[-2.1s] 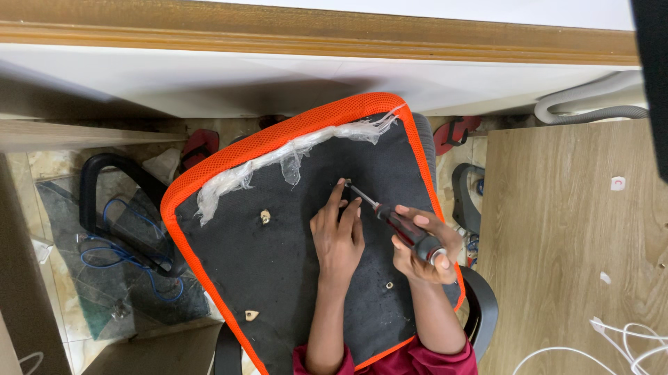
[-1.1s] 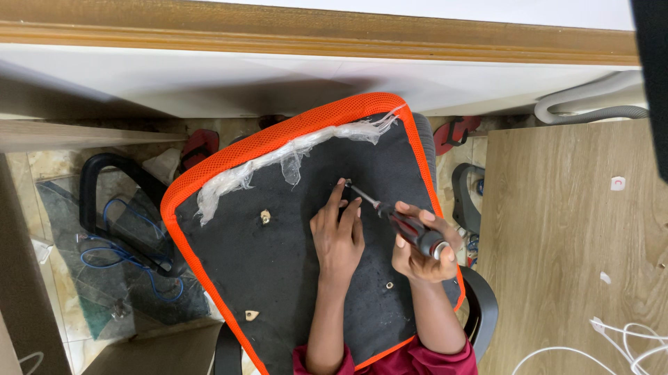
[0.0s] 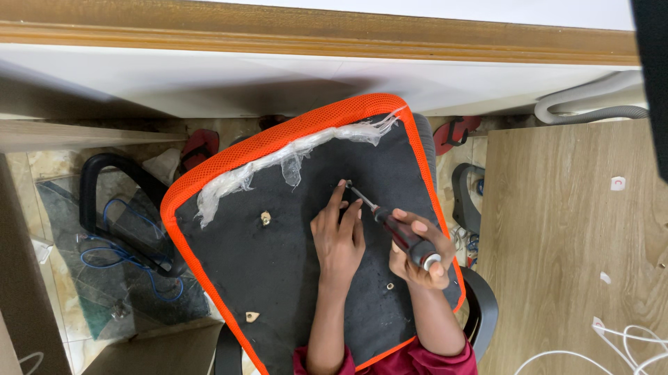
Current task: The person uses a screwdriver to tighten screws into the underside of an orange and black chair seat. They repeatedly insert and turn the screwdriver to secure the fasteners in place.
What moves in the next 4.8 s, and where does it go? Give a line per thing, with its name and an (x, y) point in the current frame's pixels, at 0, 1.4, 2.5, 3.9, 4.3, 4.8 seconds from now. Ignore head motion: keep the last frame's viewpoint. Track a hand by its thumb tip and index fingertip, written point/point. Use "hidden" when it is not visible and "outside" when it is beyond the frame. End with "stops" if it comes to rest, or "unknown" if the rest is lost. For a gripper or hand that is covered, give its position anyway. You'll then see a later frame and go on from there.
right hand: (395, 241)/(433, 263) (390, 250)/(438, 275) (393, 238)/(440, 262) (402, 236)/(449, 253) (402, 241)/(437, 241) (395, 239)/(439, 265)

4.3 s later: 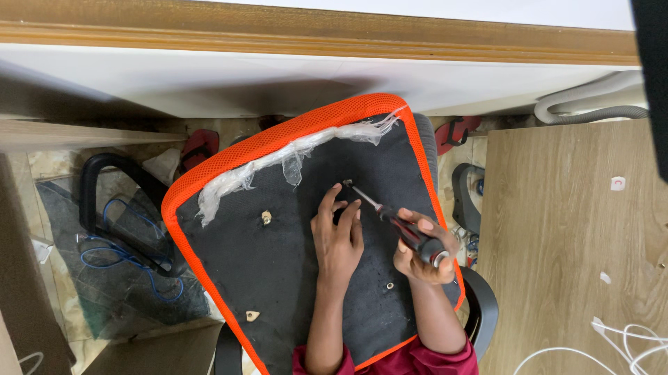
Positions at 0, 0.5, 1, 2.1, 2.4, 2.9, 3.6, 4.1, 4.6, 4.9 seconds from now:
right hand: (402, 241)/(437, 241) (394, 239)/(439, 265) (418, 254)/(429, 224) (395, 245)/(442, 269) (405, 257)/(435, 235) (386, 251)/(437, 270) (388, 246)/(442, 266) (407, 243)/(450, 259) (393, 250)/(441, 259) (395, 243)/(432, 250)

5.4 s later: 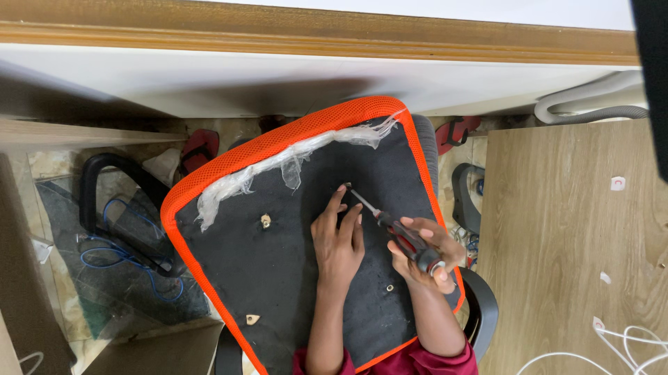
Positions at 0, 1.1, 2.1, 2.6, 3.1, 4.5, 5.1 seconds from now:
black and red screwdriver: (403, 235) (431, 212) (429, 215) (429, 197) (425, 185) (439, 175) (439, 162)
orange and black chair seat: (311, 240) (319, 224) (328, 221) (330, 209) (326, 204) (336, 204) (336, 204)
left hand: (358, 219)/(357, 207) (387, 245)/(375, 224) (378, 224)/(378, 208) (373, 172)/(373, 149) (378, 155)/(371, 141) (380, 159)/(378, 144) (379, 158)/(377, 143)
right hand: (392, 246)/(439, 262) (431, 232)/(486, 251) (426, 226)/(472, 249) (426, 207)/(472, 229) (424, 199)/(476, 216) (434, 188)/(488, 192) (433, 177)/(491, 169)

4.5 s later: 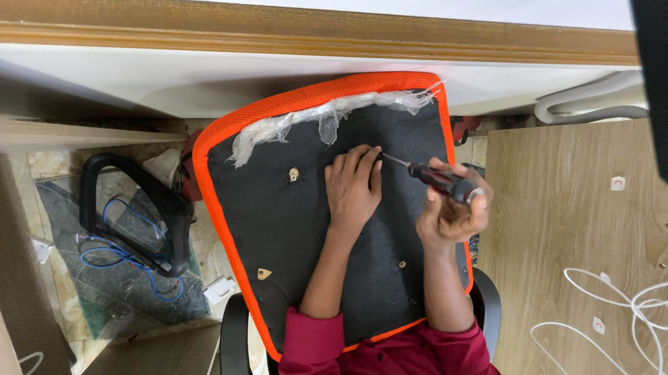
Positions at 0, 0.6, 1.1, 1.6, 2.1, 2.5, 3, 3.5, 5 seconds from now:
black and red screwdriver: (435, 178) (436, 165) (436, 167) (439, 165) (444, 166) (443, 171) (445, 175) (458, 189) (427, 193)
orange and black chair seat: (334, 207) (334, 207) (335, 207) (334, 207) (337, 206) (336, 206) (338, 208) (349, 209) (318, 217)
left hand: (377, 162)/(375, 148) (377, 162)/(375, 147) (378, 162)/(376, 148) (376, 164)/(375, 149) (379, 164)/(378, 150) (375, 165)/(377, 152) (375, 170)/(378, 158) (391, 171)/(392, 155) (359, 182)/(357, 163)
right hand: (431, 191)/(482, 194) (429, 179)/(485, 172) (424, 176)/(478, 175) (440, 176)/(500, 172) (449, 180)/(509, 176) (443, 183)/(502, 185) (445, 194)/(505, 194) (454, 199)/(509, 212) (426, 205)/(491, 213)

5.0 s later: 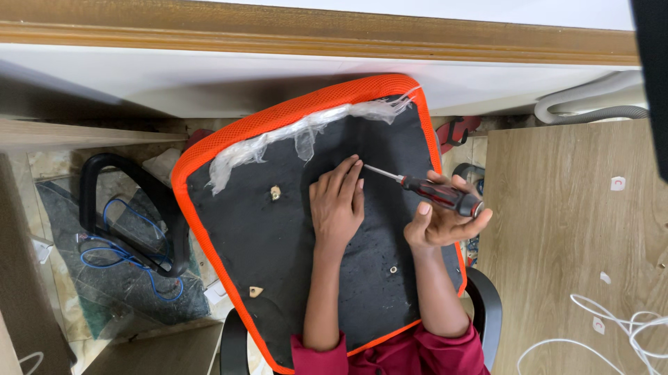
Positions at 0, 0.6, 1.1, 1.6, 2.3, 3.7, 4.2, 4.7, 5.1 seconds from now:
black and red screwdriver: (428, 191) (404, 211) (393, 222) (378, 213) (374, 227) (391, 221) (389, 225) stops
orange and black chair seat: (318, 216) (305, 224) (303, 226) (296, 212) (299, 225) (306, 226) stops
left hand: (359, 181)/(357, 161) (353, 207)/(342, 187) (333, 209)/(331, 189) (322, 187)/(326, 155) (330, 211)/(331, 189) (339, 213)/(341, 195) (339, 216)/(340, 198) stops
right hand: (427, 203)/(492, 211) (397, 217)/(450, 238) (388, 226)/(430, 252) (370, 215)/(410, 248) (393, 270)/(389, 218) (403, 237)/(424, 220) (415, 253)/(413, 221) (393, 235)/(428, 262) (390, 238)/(421, 265)

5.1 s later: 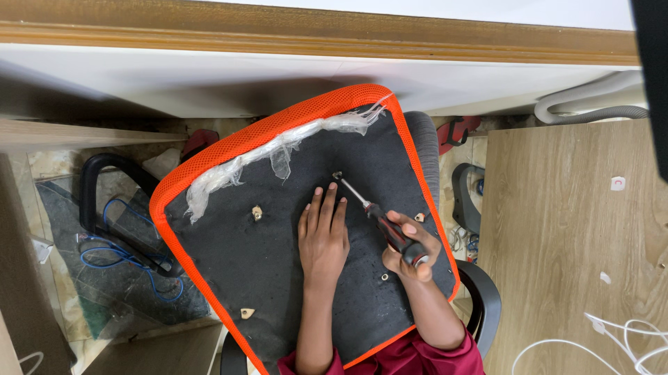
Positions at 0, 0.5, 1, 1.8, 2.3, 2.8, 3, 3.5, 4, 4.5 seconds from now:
black and red screwdriver: (388, 228) (385, 234) (395, 228) (397, 228) (404, 216) (404, 227) (395, 231) (396, 231) (400, 227) (397, 233)
left hand: (341, 218)/(342, 201) (342, 218)/(345, 200) (348, 217)/(349, 200) (349, 221)/(352, 205) (348, 217)/(348, 201) (354, 228)/(351, 215) stops
right hand: (390, 240)/(422, 267) (377, 253)/(409, 278) (423, 258)/(422, 226) (392, 244)/(429, 261) (440, 241)/(441, 212) (413, 244)/(448, 255) (398, 251)/(424, 246) (414, 259)/(415, 221) (403, 249)/(440, 261) (387, 246)/(416, 244)

